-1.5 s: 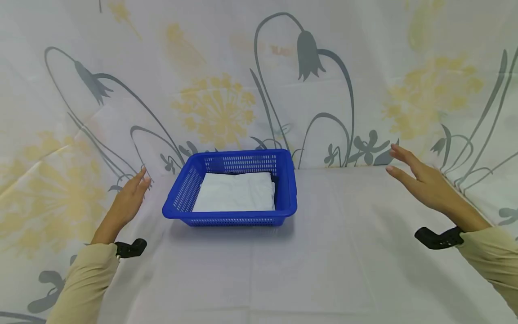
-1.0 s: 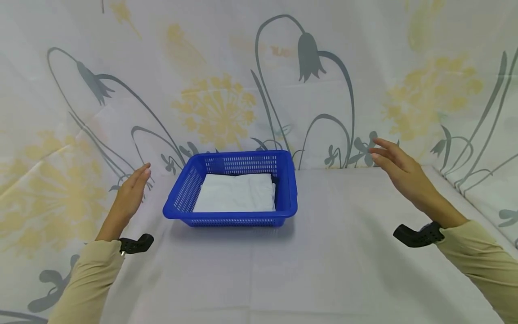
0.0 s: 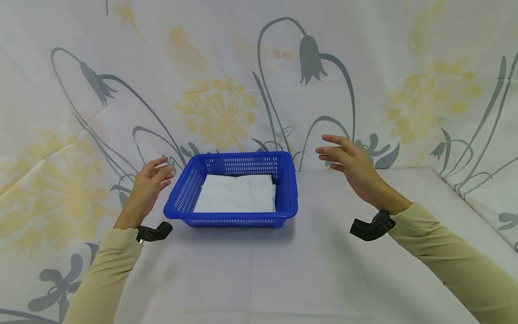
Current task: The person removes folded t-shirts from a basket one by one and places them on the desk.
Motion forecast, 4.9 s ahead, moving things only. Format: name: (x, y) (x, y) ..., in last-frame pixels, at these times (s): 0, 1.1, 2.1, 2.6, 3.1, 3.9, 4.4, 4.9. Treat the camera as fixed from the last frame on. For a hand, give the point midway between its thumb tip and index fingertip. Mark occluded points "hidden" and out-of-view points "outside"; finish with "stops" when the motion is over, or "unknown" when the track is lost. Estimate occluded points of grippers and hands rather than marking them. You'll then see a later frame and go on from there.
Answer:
left hand: (175, 162) (200, 177) (208, 184) (210, 189) (208, 189) (212, 191) (211, 192) (210, 187)
right hand: (323, 143) (278, 166) (264, 181) (263, 185) (262, 186) (259, 185) (260, 188) (261, 183)

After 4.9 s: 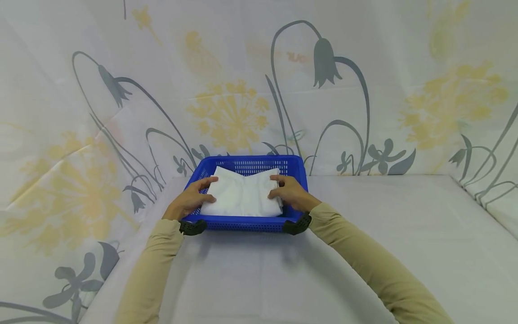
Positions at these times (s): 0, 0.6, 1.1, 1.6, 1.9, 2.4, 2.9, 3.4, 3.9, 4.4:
folded white t-shirt: (244, 194) (244, 192) (249, 195) (249, 195) (250, 193) (250, 189) (252, 187) (256, 185) (264, 182) (274, 180)
left hand: (220, 189) (221, 186) (227, 197) (229, 198) (228, 195) (224, 186) (225, 181) (228, 176) (235, 172) (241, 171)
right hand: (271, 187) (273, 177) (273, 179) (274, 179) (275, 177) (277, 173) (281, 171) (286, 167) (295, 165) (308, 167)

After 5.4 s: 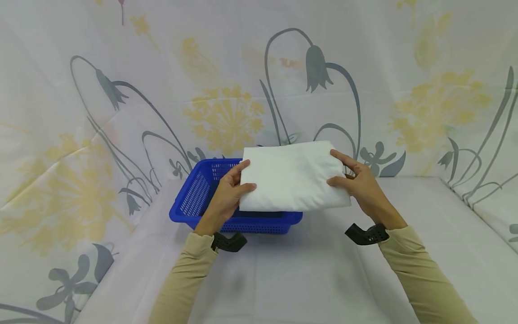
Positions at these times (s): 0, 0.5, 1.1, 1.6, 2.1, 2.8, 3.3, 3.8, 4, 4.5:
folded white t-shirt: (293, 177) (314, 176) (343, 176) (357, 178) (371, 180) (377, 189) (375, 198) (374, 199) (372, 196) (369, 202)
left hand: (255, 173) (273, 171) (297, 170) (314, 172) (328, 174) (337, 184) (339, 192) (339, 194) (339, 192) (336, 198)
right hand: (330, 165) (351, 166) (381, 166) (396, 169) (408, 170) (412, 180) (406, 185) (401, 187) (400, 186) (400, 194)

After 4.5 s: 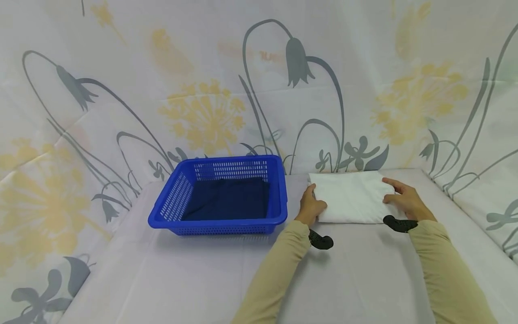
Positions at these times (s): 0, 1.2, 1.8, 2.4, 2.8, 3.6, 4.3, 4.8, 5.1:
left hand: (321, 195) (321, 197) (331, 200) (330, 207) (323, 206) (285, 197) (248, 186) (229, 177) (209, 176)
right hand: (383, 188) (391, 192) (388, 187) (369, 190) (353, 190) (320, 185) (295, 171) (278, 160) (269, 163)

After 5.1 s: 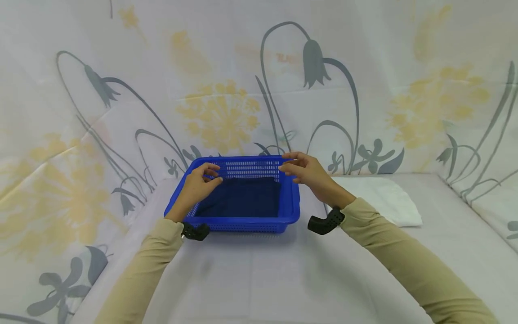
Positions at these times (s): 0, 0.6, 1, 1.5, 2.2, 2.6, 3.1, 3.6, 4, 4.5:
left hand: (224, 174) (211, 185) (212, 193) (215, 198) (215, 201) (214, 201) (215, 200) (215, 200) (214, 199) (214, 194)
right hand: (284, 163) (268, 173) (265, 178) (262, 184) (265, 189) (265, 189) (263, 189) (261, 191) (261, 188) (259, 184)

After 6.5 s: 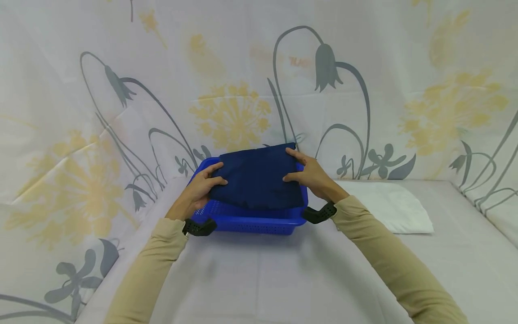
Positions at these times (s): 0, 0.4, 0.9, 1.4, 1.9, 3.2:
folded navy t-shirt: (256, 179) (267, 177) (281, 179) (305, 190) (328, 206) (396, 242)
left hand: (228, 172) (235, 172) (245, 175) (263, 184) (284, 198) (344, 230)
right hand: (287, 163) (302, 164) (319, 167) (345, 177) (372, 194) (437, 226)

